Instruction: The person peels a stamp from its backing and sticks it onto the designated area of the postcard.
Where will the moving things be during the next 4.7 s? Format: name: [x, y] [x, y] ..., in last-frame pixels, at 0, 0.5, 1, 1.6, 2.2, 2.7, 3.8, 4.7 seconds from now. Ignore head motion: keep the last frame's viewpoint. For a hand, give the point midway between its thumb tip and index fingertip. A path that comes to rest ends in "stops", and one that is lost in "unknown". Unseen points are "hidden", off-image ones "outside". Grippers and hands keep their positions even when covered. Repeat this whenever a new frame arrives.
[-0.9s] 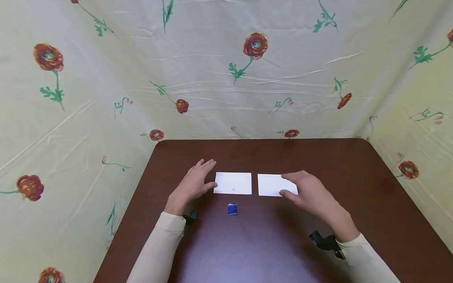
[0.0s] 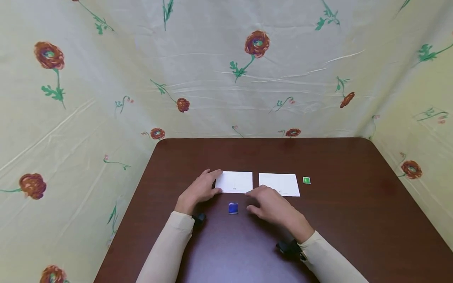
blue stamp: [233, 208] [233, 208] [233, 208] [234, 209] [236, 206] [238, 198] [238, 193] [238, 194]
left hand: [216, 180] [215, 181] [215, 181] [215, 181] [214, 179] [219, 178] [229, 188] [229, 190]
right hand: [240, 201] [230, 205] [228, 205] [232, 205] [232, 202] [234, 194] unknown

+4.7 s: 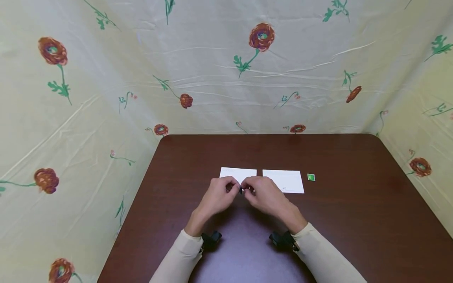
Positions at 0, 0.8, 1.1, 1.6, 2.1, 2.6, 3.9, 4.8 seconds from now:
right hand: [237, 189] [237, 189] [236, 191] [236, 190] [238, 190] [241, 189] [244, 200] [244, 206]

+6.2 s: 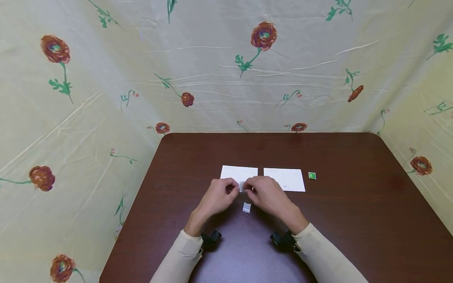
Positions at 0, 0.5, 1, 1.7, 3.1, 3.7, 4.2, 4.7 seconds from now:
blue stamp: [241, 186] [242, 188] [242, 189] [243, 190] [250, 166] [251, 168] [253, 171] [253, 172]
right hand: [239, 190] [238, 191] [239, 190] [240, 187] [247, 163] [248, 166] [249, 170] [250, 171]

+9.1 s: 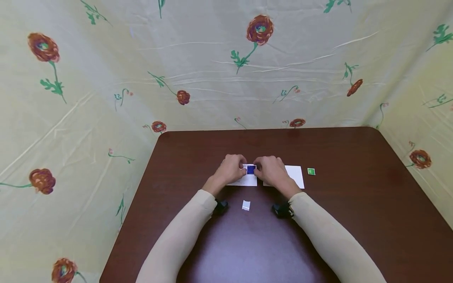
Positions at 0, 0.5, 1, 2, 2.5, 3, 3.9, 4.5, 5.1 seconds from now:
green stamp: [311, 171] [311, 171] [311, 171] [311, 171] [311, 171] [311, 172] [309, 173] [305, 172] [293, 174]
left hand: [239, 166] [241, 160] [252, 162] [261, 172] [261, 175] [261, 175] [261, 175] [260, 172] [266, 171]
right hand: [247, 167] [255, 164] [269, 162] [294, 162] [305, 165] [305, 170] [305, 171] [300, 172] [290, 173]

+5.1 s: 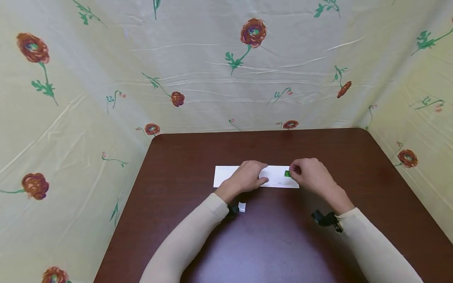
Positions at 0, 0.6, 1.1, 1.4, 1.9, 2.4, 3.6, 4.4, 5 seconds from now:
green stamp: [287, 174] [279, 179] [276, 180] [275, 181] [275, 177] [273, 176] [272, 180] stops
left hand: [261, 172] [268, 178] [267, 178] [266, 178] [265, 175] [265, 175] [264, 179] stops
right hand: [284, 173] [275, 178] [273, 179] [272, 181] [271, 179] [269, 178] [267, 180] [270, 181] [275, 179]

